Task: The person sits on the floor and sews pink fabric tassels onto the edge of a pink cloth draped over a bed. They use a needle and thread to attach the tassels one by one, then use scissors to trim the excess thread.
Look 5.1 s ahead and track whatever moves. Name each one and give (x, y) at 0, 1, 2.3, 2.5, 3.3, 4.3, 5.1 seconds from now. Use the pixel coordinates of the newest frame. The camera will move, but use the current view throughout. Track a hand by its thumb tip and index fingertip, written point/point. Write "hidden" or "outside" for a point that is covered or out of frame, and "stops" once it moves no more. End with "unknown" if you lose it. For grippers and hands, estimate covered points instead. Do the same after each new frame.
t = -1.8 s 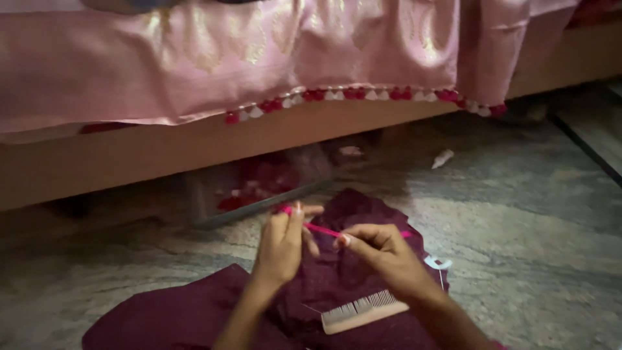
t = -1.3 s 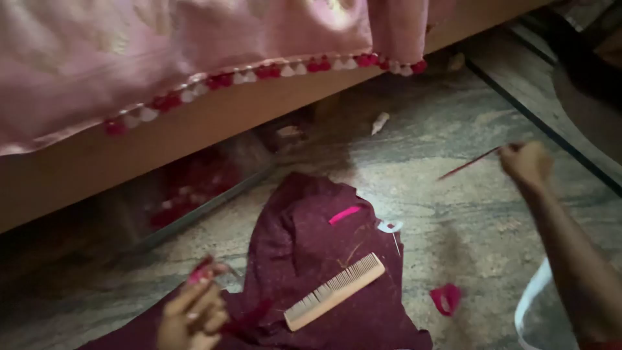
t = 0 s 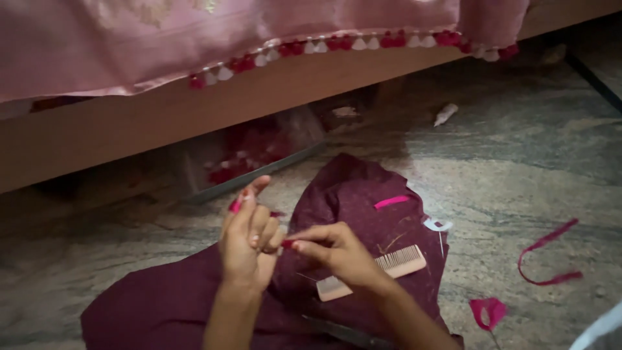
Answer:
pink thread bundle: (262, 226) (316, 234) (299, 252) (288, 255) (280, 254) (269, 248) (268, 250)
metal needle: (306, 276) (306, 276) (306, 276) (306, 269) (306, 239) (318, 236) (317, 243)
left hand: (251, 192)/(271, 180) (276, 223)/(274, 220) (313, 247)/(314, 238) (303, 247)/(305, 242) (297, 247)/(302, 244) (290, 242)/(295, 239) (286, 245)/(293, 242)
right hand: (298, 251)/(288, 244) (387, 235)/(384, 236) (346, 264)/(337, 253) (318, 280)/(320, 278) (321, 242)/(317, 238) (323, 239)/(324, 242) (317, 246)/(319, 246)

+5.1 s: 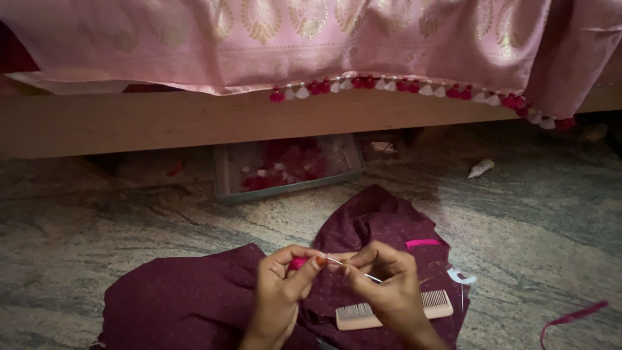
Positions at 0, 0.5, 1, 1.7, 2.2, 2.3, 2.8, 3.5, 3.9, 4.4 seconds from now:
pink thread bundle: (298, 263) hidden hidden (314, 263) (326, 257) (329, 255) (330, 260) (334, 253) (336, 254) (360, 250)
metal needle: (350, 267) (336, 263) (343, 267) hidden hidden hidden hidden hidden hidden hidden
left hand: (317, 262)/(324, 260) (316, 252)/(321, 255) (326, 260)/(331, 261) (331, 261)/(337, 263) (306, 241)/(332, 254) (310, 239)/(337, 253) (342, 265)/(343, 252) (315, 235)/(337, 240) (321, 240)/(341, 242) (357, 255)/(354, 250)
right hand: (347, 269)/(350, 270) (341, 272)/(340, 273) (349, 277)/(350, 279) (345, 269)/(339, 249) (351, 252)/(352, 251) (350, 253)/(348, 253) (351, 252)/(346, 258) (352, 251)/(347, 251) (348, 247)/(342, 253) (371, 246)/(366, 248)

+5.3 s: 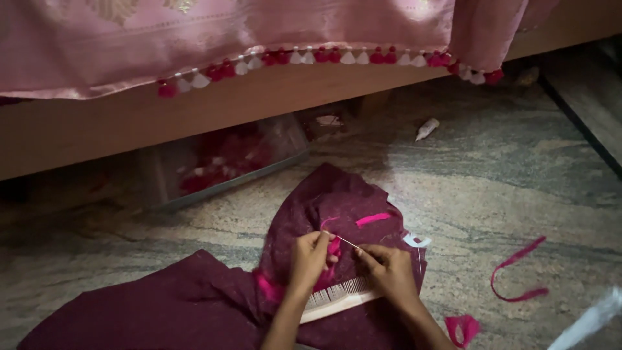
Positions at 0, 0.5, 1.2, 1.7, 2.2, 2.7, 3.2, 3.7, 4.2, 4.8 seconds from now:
pink thread bundle: (332, 253) (332, 255) (328, 257) (321, 256) (322, 258) (303, 249) (310, 237) (302, 217) (317, 192) (311, 186)
metal needle: (347, 242) (346, 242) (338, 251) (340, 247) (330, 252) (330, 246) (324, 238) (339, 200) (336, 189) (320, 210)
left hand: (327, 232)/(335, 238) (329, 246)/(334, 251) (326, 246)/(322, 247) (315, 255)/(305, 248) (321, 248)/(318, 249) (308, 252)/(299, 246) (306, 248)/(303, 247) (272, 243)/(283, 247) (300, 199)/(297, 188) (312, 156)/(321, 157)
right hand: (359, 251)/(358, 247) (357, 249)/(358, 244) (349, 258)/(348, 248) (349, 256)/(349, 250) (339, 259)/(338, 250) (339, 254)/(338, 246) (333, 247)/(332, 239) (350, 210)/(348, 203) (351, 197)/(347, 186) (339, 219)/(336, 210)

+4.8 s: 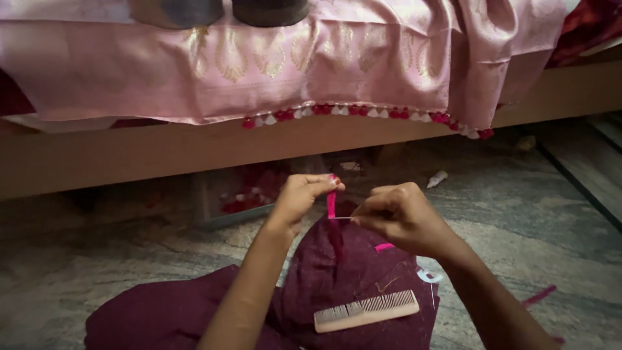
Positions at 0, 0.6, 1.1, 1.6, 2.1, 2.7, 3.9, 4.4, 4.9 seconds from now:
pink thread bundle: (331, 208) (329, 207) (337, 199) (318, 208) (271, 221) (284, 244) (385, 270) (375, 274) (378, 272)
metal needle: (343, 218) (338, 185) (343, 186) hidden hidden hidden hidden hidden hidden
peach plastic comb: (366, 311) (366, 311) (366, 311) (366, 311) (366, 311) (366, 311) (384, 275) (410, 261) (441, 264)
left hand: (334, 184)/(340, 186) (332, 213)/(337, 218) (340, 185)/(336, 170) (309, 181)/(314, 172) (262, 200)/(265, 193) (262, 229)/(267, 220) (360, 286)/(371, 286) (347, 292)/(358, 289) (342, 290)/(353, 289)
right hand: (357, 225)/(355, 219) (349, 187)/(350, 185) (349, 188)/(358, 180) (383, 242)/(375, 232) (387, 225)/(385, 223) (328, 200)/(325, 195) (407, 294)/(398, 280) (419, 283)/(409, 253) (434, 271)/(438, 256)

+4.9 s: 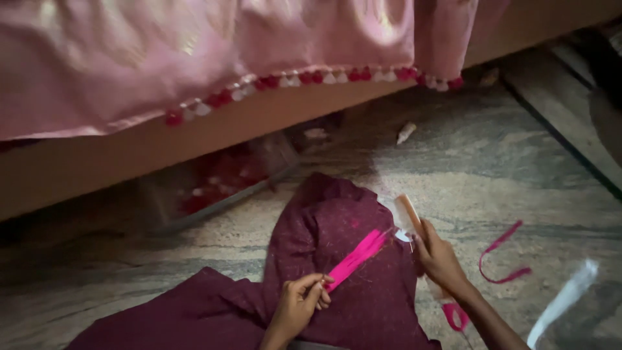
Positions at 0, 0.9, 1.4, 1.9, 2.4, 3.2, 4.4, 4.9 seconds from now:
pink thread bundle: (356, 258) (234, 268) (232, 252) (232, 207) (222, 194) (202, 187) stops
metal needle: hidden (219, 187) (197, 165) hidden hidden hidden hidden hidden
pink satin cloth with tassels: (214, 41) (214, 41) (214, 41) (214, 41) (182, 16) (165, 1) outside outside
left hand: (321, 283)/(332, 279) (221, 229)/(233, 213) (211, 203)/(219, 200) (274, 267)/(276, 261) (178, 150)/(180, 151) (173, 152)/(174, 152) (175, 148)/(184, 151) (172, 148)/(180, 151)
right hand: (413, 244)/(416, 226) (226, 191)/(224, 186) (195, 170)/(197, 167) (230, 127)/(229, 128) (219, 177)/(215, 172) (202, 159)/(196, 154) (203, 160)/(199, 155) (199, 159)/(194, 152)

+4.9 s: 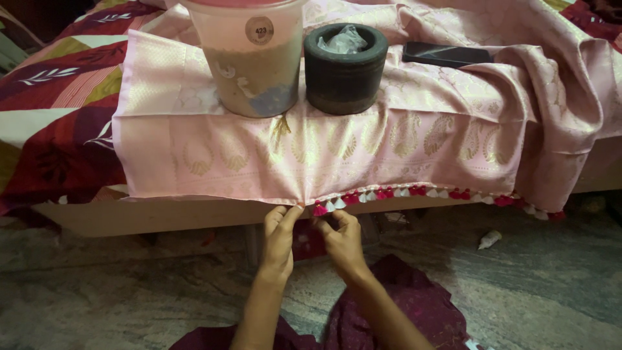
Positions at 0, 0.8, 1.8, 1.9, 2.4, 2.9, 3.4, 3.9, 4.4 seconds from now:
pink thread bundle: (311, 238) (305, 238) (317, 243) (319, 245) (306, 191) (308, 164) (312, 220) (310, 217) (305, 217)
metal needle: hidden (294, 198) hidden hidden (323, 134) (320, 87) hidden hidden hidden
pink satin cloth with tassels: (364, 131) (365, 125) (374, 128) (373, 130) (368, 123) (368, 127) (369, 118) (379, 124) (369, 118)
left hand: (298, 206)/(302, 209) (291, 178)/(299, 186) (307, 205)/(314, 198) (308, 201)/(314, 196) (295, 204)/(311, 192) (299, 198)/(312, 190) (300, 201)/(293, 191) (306, 203)/(299, 204) (298, 208)/(296, 203)
right hand: (315, 219)/(312, 212) (301, 205)/(300, 201) (315, 193)/(314, 189) (313, 190)/(312, 187) (321, 130)/(317, 130) (324, 75)/(326, 75) (362, 203)/(359, 204) (310, 251)/(311, 254) (304, 207)/(299, 216)

